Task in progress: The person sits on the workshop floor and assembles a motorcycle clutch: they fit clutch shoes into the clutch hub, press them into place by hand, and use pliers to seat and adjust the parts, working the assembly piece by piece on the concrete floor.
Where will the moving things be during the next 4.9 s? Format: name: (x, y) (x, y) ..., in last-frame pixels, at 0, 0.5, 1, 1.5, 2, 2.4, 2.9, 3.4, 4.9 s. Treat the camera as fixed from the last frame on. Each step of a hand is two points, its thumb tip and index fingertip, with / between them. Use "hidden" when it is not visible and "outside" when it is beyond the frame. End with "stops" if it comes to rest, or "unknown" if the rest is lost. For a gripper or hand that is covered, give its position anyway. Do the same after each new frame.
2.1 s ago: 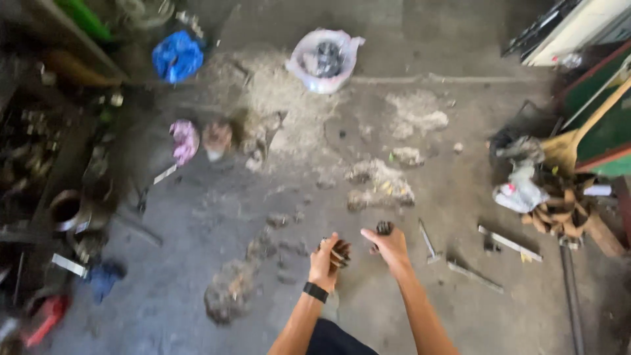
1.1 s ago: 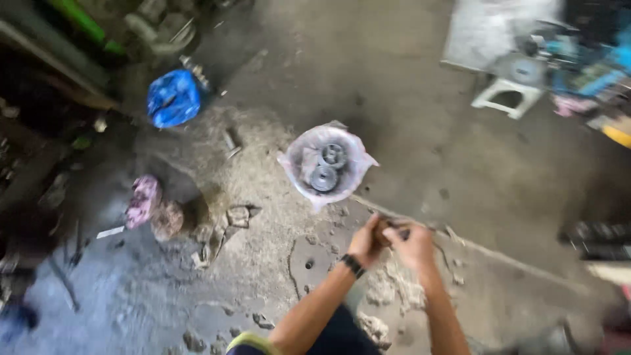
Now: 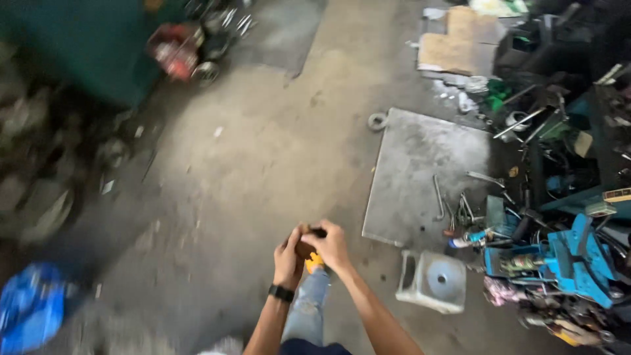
curved clutch shoe: (308, 242) (340, 81) outside outside outside outside outside outside outside
left hand: (295, 232)/(306, 229) (333, 73)/(338, 79) outside outside outside outside outside outside outside
right hand: (304, 235)/(312, 229) (344, 81)/(344, 81) outside outside outside outside outside outside outside

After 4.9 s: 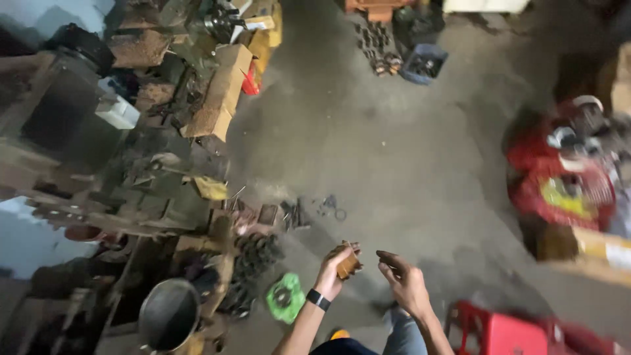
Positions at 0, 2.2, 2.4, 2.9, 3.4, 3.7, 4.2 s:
curved clutch shoe: (388, 260) hidden (297, 168) (319, 182) (314, 181) (318, 181) (320, 181)
curved clutch shoe: (346, 262) hidden (345, 173) (352, 184) (358, 195) stops
dark round clutch hub plate: (324, 208) (324, 208) (324, 208) (324, 208) (327, 206) (329, 200) (335, 193)
left hand: (345, 248)/(353, 244) (334, 122)/(339, 123) (343, 170)/(347, 174) (355, 194)/(353, 201) (334, 193)/(332, 196) (335, 190)/(335, 193) (341, 187)/(343, 192)
right hand: (380, 265)/(378, 253) (293, 132)/(297, 132) (300, 161)/(302, 169) (319, 179)/(318, 182) (313, 177)/(312, 183) (319, 178)/(318, 183) (321, 181)/(321, 185)

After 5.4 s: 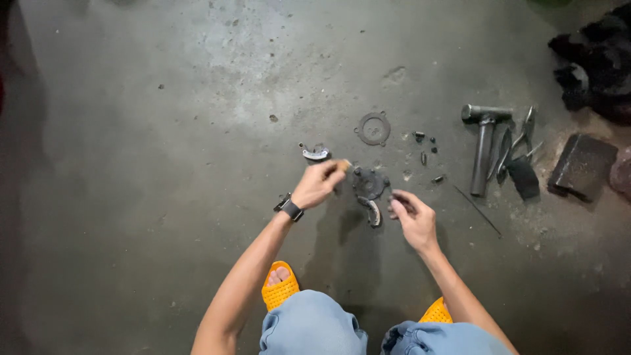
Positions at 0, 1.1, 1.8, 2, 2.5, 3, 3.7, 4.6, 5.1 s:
curved clutch shoe: (372, 211) (367, 204) (346, 182) stops
curved clutch shoe: (341, 168) (389, 220) (395, 211) (387, 217) (387, 215) (379, 207) (378, 210) (390, 219) (392, 212)
black-handled pliers: (504, 155) (504, 155) (504, 155) (504, 155) (504, 155) (504, 155) (500, 160) (420, 221) (414, 208)
left hand: (341, 175)/(342, 170) (379, 214)/(377, 214) (323, 189)/(319, 178) (294, 162)/(300, 143) (307, 173)/(311, 162) (356, 206)/(368, 188) (380, 207)/(388, 205) (386, 216)/(398, 205) (389, 210)/(401, 198)
right hand: (394, 203)/(392, 191) (386, 219)/(386, 208) (390, 202)/(393, 193) (382, 206)/(384, 191) (400, 204)/(403, 193) (380, 205)/(388, 199) (498, 175)/(507, 177) (421, 229)/(427, 213) (419, 215)/(425, 203)

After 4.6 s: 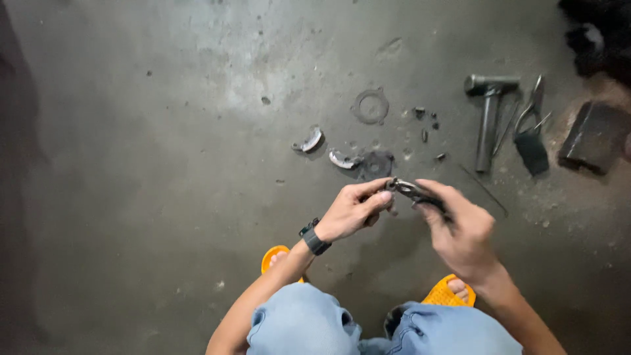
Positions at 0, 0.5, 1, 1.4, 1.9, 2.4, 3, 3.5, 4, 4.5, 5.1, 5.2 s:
curved clutch shoe: (343, 161) (343, 161) (343, 161) (343, 161) (343, 161) (343, 161) (343, 161) (343, 161) (343, 161) (343, 161) (347, 147) (350, 148)
curved clutch shoe: (388, 195) (392, 187) (399, 197) (386, 199) (372, 201) (384, 213) (383, 191) (364, 205) stops
curved clutch shoe: (311, 141) (311, 141) (311, 141) (311, 141) (311, 141) (311, 141) (314, 137) (311, 135) (364, 192) (404, 181) (395, 172) (398, 182)
black-handled pliers: (419, 194) (412, 181) (483, 223) (538, 147) (515, 175) stops
left hand: (385, 192)/(397, 180) (387, 186)/(400, 173) (395, 198)/(407, 188) (389, 189)/(396, 193) (374, 186)/(374, 188) (376, 199)/(379, 204) (304, 163)/(300, 141) (300, 149)/(300, 142) (358, 190)/(359, 192) (359, 195)/(352, 181) (336, 157)/(351, 141) (335, 152)/(349, 132)
right hand: (420, 204)/(426, 186) (418, 189)/(425, 175) (438, 201)/(452, 190) (526, 154)/(538, 151) (410, 200)/(414, 186) (390, 204)/(394, 193) (379, 184)/(381, 174) (381, 186)/(381, 176) (374, 203)/(371, 183) (396, 182)/(400, 171) (387, 178)/(389, 168) (409, 161)/(412, 153)

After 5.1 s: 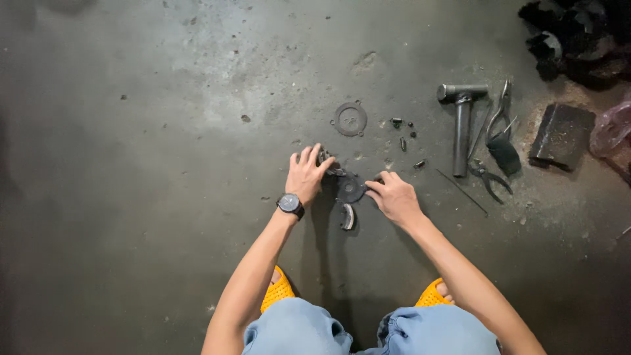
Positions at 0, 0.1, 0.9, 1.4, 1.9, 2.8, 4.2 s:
small black rubber damper: (413, 134) (413, 134) (359, 176) hidden hidden hidden hidden
left hand: (318, 173)/(332, 157) (317, 169)/(329, 148) (355, 223)/(343, 199) (350, 223)/(344, 200) (343, 213)/(337, 196) (324, 203)/(320, 193) (330, 203)/(327, 194)
right hand: (369, 191)/(371, 182) (389, 174)/(392, 165) (360, 180)/(361, 172) (363, 172)/(364, 160) (397, 136)/(399, 129) (362, 167)/(363, 159) (379, 197)/(380, 186)

